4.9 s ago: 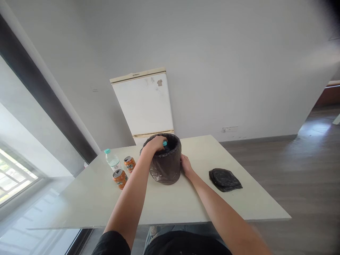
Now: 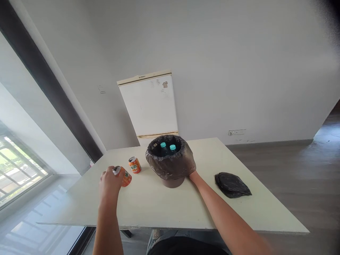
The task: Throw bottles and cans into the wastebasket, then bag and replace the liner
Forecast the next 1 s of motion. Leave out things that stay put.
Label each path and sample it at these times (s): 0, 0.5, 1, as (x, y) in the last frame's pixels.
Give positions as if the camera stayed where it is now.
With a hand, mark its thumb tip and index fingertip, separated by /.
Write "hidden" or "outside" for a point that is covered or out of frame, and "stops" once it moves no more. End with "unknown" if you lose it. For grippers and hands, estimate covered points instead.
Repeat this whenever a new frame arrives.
orange soda can: (123, 176) (153, 142) (166, 151)
left hand: (101, 170)/(93, 169) (129, 145)/(123, 133) (147, 155)/(148, 147)

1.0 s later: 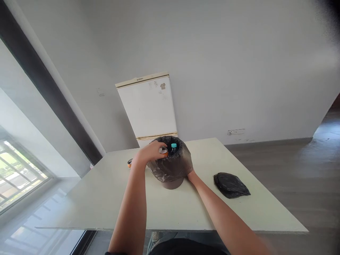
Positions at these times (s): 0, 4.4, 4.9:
left hand: (145, 156)/(146, 148) (143, 155)/(143, 149) (127, 145)/(130, 143)

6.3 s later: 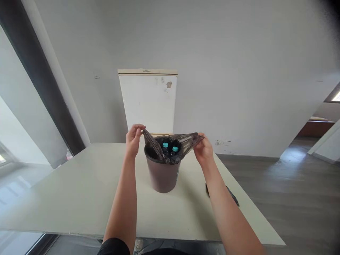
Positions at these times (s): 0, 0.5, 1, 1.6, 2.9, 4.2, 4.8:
left hand: (118, 129)/(121, 129) (118, 145)/(122, 144) (123, 136)/(123, 135) (127, 129)/(128, 123) (122, 124)/(124, 131) (145, 139)/(150, 138) (148, 136)/(150, 139)
right hand: (178, 136)/(178, 137) (180, 134)/(181, 135) (176, 136)/(178, 136) (161, 136)/(160, 126) (164, 130)/(165, 134) unknown

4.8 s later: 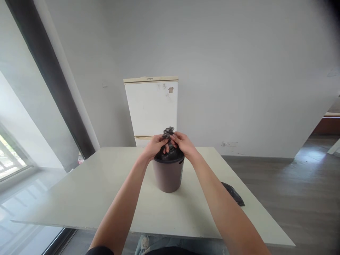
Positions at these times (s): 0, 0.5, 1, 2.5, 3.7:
left hand: (149, 138)/(152, 141) (144, 137)/(147, 140) (144, 138)/(142, 143) (141, 135)/(143, 138) (148, 136)/(145, 129)
right hand: (151, 135)/(153, 141) (148, 140)/(150, 137) (148, 144)/(143, 140) (153, 139)/(160, 147) (146, 144)/(145, 144)

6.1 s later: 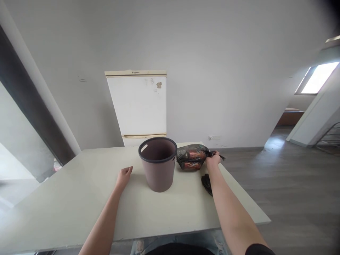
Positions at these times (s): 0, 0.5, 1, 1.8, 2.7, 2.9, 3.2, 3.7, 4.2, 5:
black trash bag: (207, 184) (207, 184) (207, 184) (186, 178) (162, 191) (175, 205) (173, 194) (181, 197) (174, 209) (192, 221)
left hand: (112, 168)/(106, 175) (113, 168)/(106, 175) (112, 168)/(106, 175) (108, 166)/(104, 176) (133, 191)/(137, 194) (147, 199)/(148, 197) (128, 196)/(129, 194) (123, 195)/(121, 206) (169, 231)/(164, 206) (141, 240)/(141, 230)

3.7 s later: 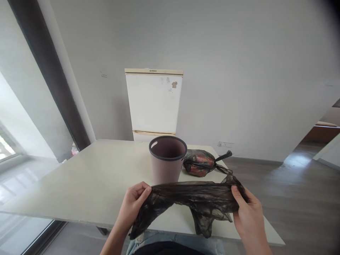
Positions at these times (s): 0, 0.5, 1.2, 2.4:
black trash bag: (189, 200) (181, 211) (200, 226) (188, 205)
left hand: (130, 189)/(127, 199) (172, 232)/(169, 206) (145, 234)/(145, 225) (126, 190)/(125, 182)
right hand: (211, 187)/(209, 186) (176, 200)/(174, 204) unknown

